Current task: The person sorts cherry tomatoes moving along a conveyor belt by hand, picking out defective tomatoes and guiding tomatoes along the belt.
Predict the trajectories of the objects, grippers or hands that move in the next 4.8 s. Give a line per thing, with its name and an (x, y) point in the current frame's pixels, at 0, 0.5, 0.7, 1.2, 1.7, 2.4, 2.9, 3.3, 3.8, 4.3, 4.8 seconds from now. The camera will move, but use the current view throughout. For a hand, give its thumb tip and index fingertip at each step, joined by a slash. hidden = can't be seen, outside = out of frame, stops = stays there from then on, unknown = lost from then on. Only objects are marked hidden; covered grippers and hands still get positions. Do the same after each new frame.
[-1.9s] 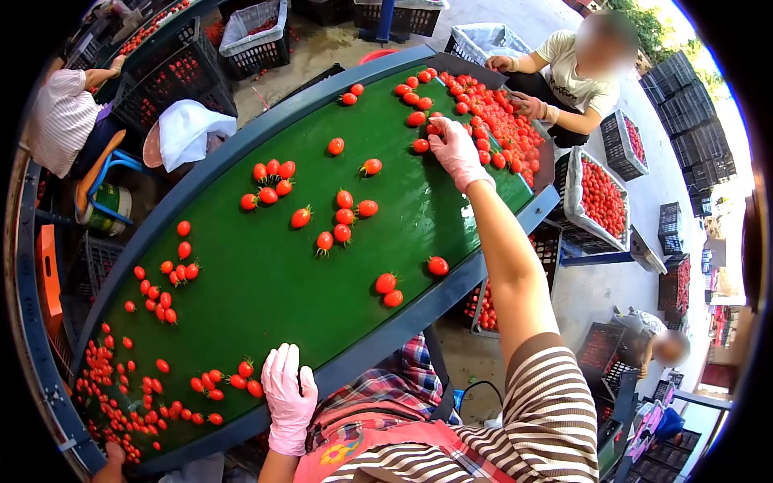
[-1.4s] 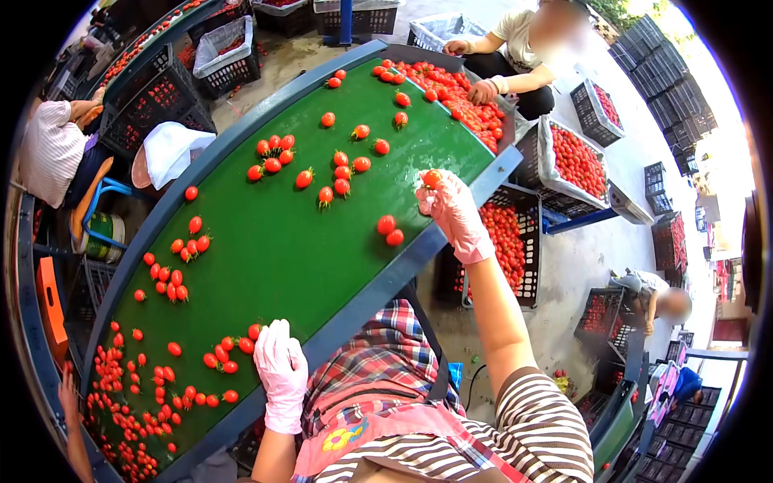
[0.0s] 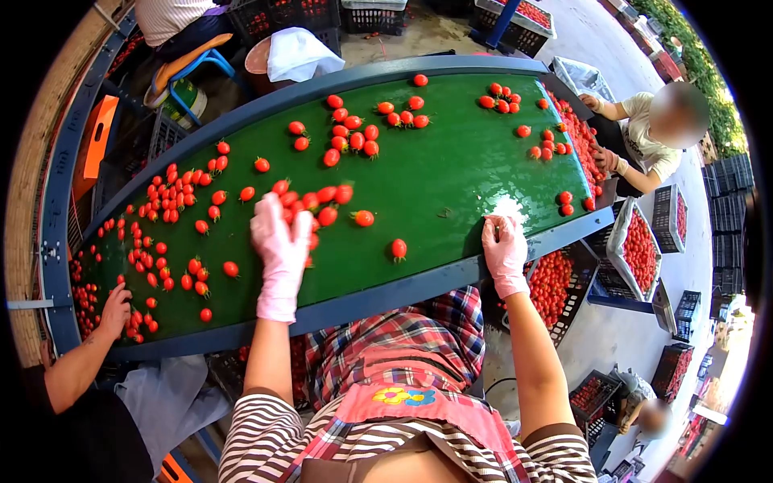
left hand: (303, 214)/(285, 190) (440, 103)/(426, 81) (469, 139)/(464, 115) (451, 169)/(444, 133) (305, 135)/(274, 122) (310, 230)/(270, 206) (315, 109)/(292, 104) (422, 94)/(408, 80) (438, 126)/(431, 119) (398, 250)/(398, 199) (339, 271)/(307, 228)
right hand: (486, 224)/(488, 221) (490, 209)/(493, 205) (488, 204)/(492, 204) (498, 210)/(510, 197) (497, 211)/(502, 204) (494, 218)/(499, 230) (496, 212)/(502, 226) (474, 212)/(479, 222) (483, 212)/(489, 220) (487, 214)/(490, 223) (492, 211)/(496, 221)

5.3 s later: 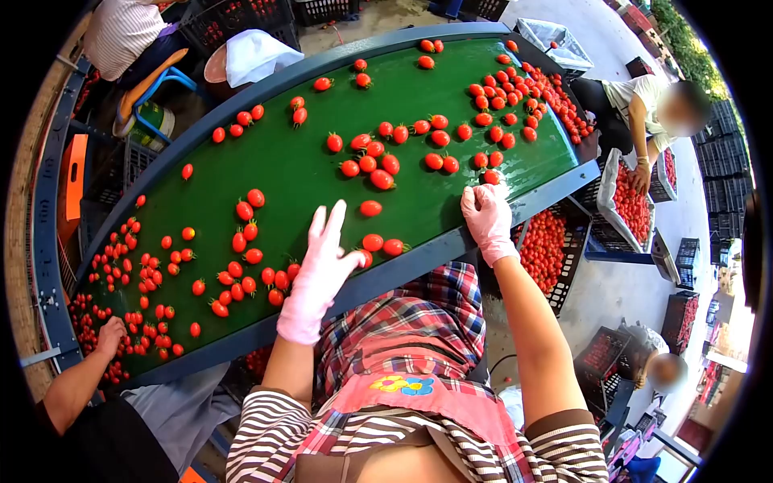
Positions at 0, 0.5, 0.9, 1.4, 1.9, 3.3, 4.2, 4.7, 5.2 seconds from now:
orange-red cherry tomato: hidden hidden hidden hidden hidden hidden (445, 107) (549, 164) hidden
left hand: (366, 258)/(339, 207) (406, 192)/(398, 167) (285, 159)/(286, 156) (347, 118)/(351, 88) (363, 187)/(346, 140) (351, 196)/(331, 167) (447, 117)/(449, 106) (557, 173)/(554, 145) (398, 192)/(398, 153)
right hand: (465, 190)/(472, 200) (470, 189)/(474, 195) (446, 196)/(453, 205) (472, 186)/(479, 198) (475, 187)/(478, 183) (473, 192)/(476, 187) (477, 183)/(479, 182) (475, 198)/(479, 194) (480, 193)/(486, 177)

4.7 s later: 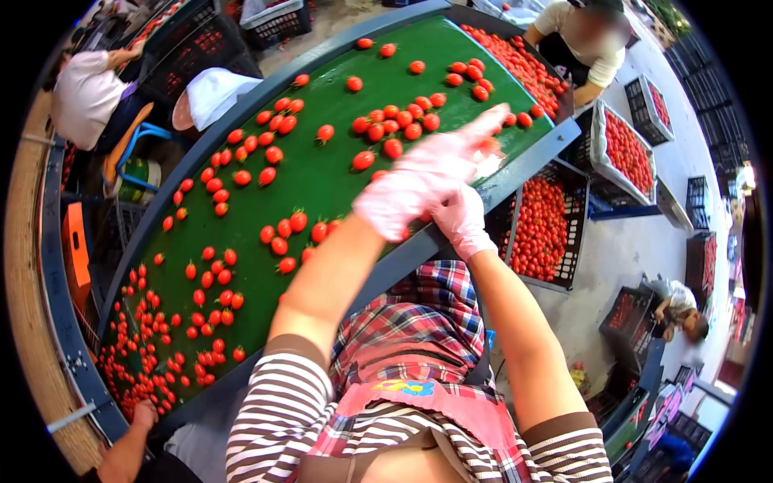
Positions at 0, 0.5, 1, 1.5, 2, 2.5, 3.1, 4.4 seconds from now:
left hand: (497, 155)/(491, 120) (335, 215)/(324, 177) (345, 77)/(316, 60) (388, 212)/(381, 158) (340, 283)/(327, 231) (286, 309)/(232, 263) (287, 98)/(262, 86) (224, 212)/(222, 191)
right hand: (427, 198)/(432, 191) (422, 195)/(427, 175) (418, 190)/(426, 171) (420, 188)/(426, 186) (422, 189)/(427, 186) (416, 197)/(420, 190) (412, 187)/(412, 174) (399, 207)/(400, 195)

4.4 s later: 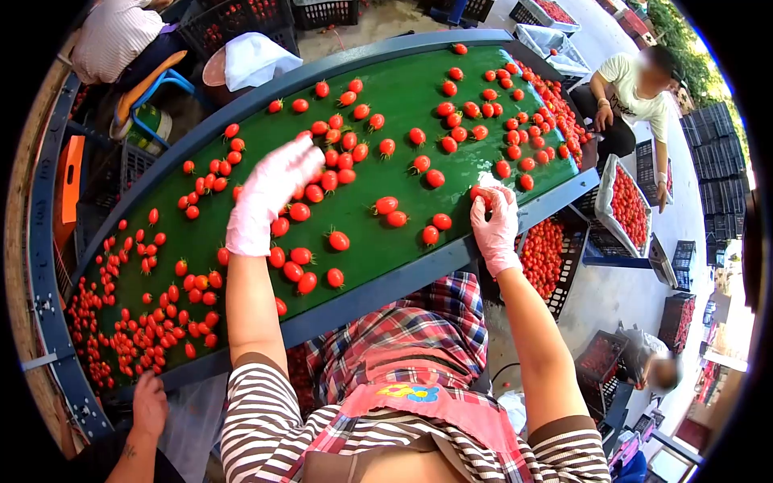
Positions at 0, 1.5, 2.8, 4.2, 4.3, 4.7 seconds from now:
left hand: (318, 158)/(309, 139) (437, 230)/(431, 177) (369, 99)/(356, 87) (419, 255)/(389, 206) (428, 239)/(400, 193) (328, 241)/(284, 219)
right hand: (477, 200)/(480, 190) (533, 183)/(535, 176) (524, 201)/(529, 189) (463, 224)/(473, 174) (435, 221)/(451, 170) (449, 227)/(464, 189)

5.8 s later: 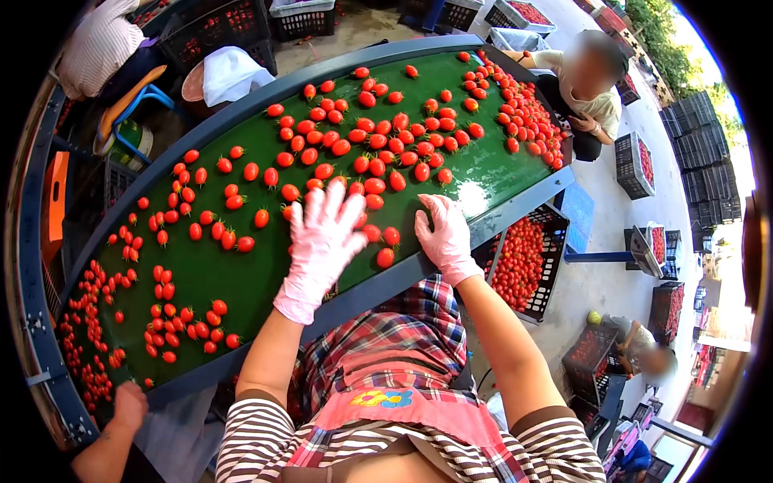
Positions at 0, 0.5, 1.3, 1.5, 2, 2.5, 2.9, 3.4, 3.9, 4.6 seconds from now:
red cherry tomato: hidden hidden (525, 156) (580, 220) hidden hidden hidden hidden hidden hidden
left hand: (360, 236)/(355, 196) (444, 117)/(446, 104) (527, 169)/(524, 146) (581, 227)/(584, 170) (406, 88)/(393, 70) (419, 102)/(406, 83) (428, 166)/(418, 126) (395, 269)/(391, 239) (393, 270)/(397, 239) (400, 268)/(396, 242)
right hand: (420, 216)/(423, 197) (421, 199)/(427, 181) (453, 207)/(456, 198) (433, 210)/(436, 197) (453, 199)/(461, 188) (447, 195)/(453, 183) (456, 194)/(462, 180) (543, 148)/(544, 134) (569, 194)/(580, 189) (398, 223)/(389, 189)

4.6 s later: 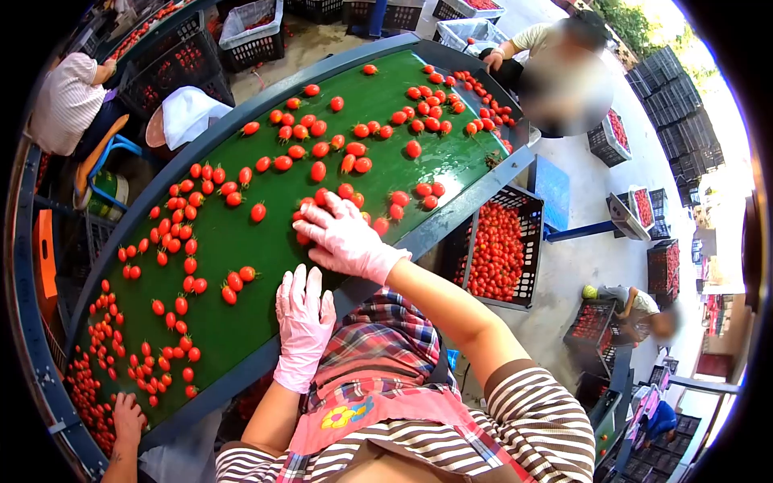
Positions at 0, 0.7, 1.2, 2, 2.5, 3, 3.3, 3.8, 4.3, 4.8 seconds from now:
red cherry tomato: hidden hidden (376, 166) (377, 117) hidden hidden hidden hidden hidden hidden
red cherry tomato: hidden hidden hidden hidden hidden hidden hidden hidden (363, 101) (351, 235)
left hand: (325, 297)/(314, 272) (343, 296)/(332, 276) (341, 307)/(322, 279) (322, 372)/(299, 345) (316, 333)/(302, 312) (253, 297)/(241, 271) (240, 276)/(228, 257) (334, 119)/(336, 117) (362, 106)/(364, 96) (347, 248)/(356, 238)
right hand: (317, 253)/(299, 221) (334, 228)/(354, 186) (375, 166)/(378, 156) (364, 129)/(378, 94) (509, 212)/(519, 196) (339, 218)/(348, 184) (360, 223)/(367, 204) (335, 237)/(343, 225) (335, 234)/(346, 221) (336, 240)/(346, 213)

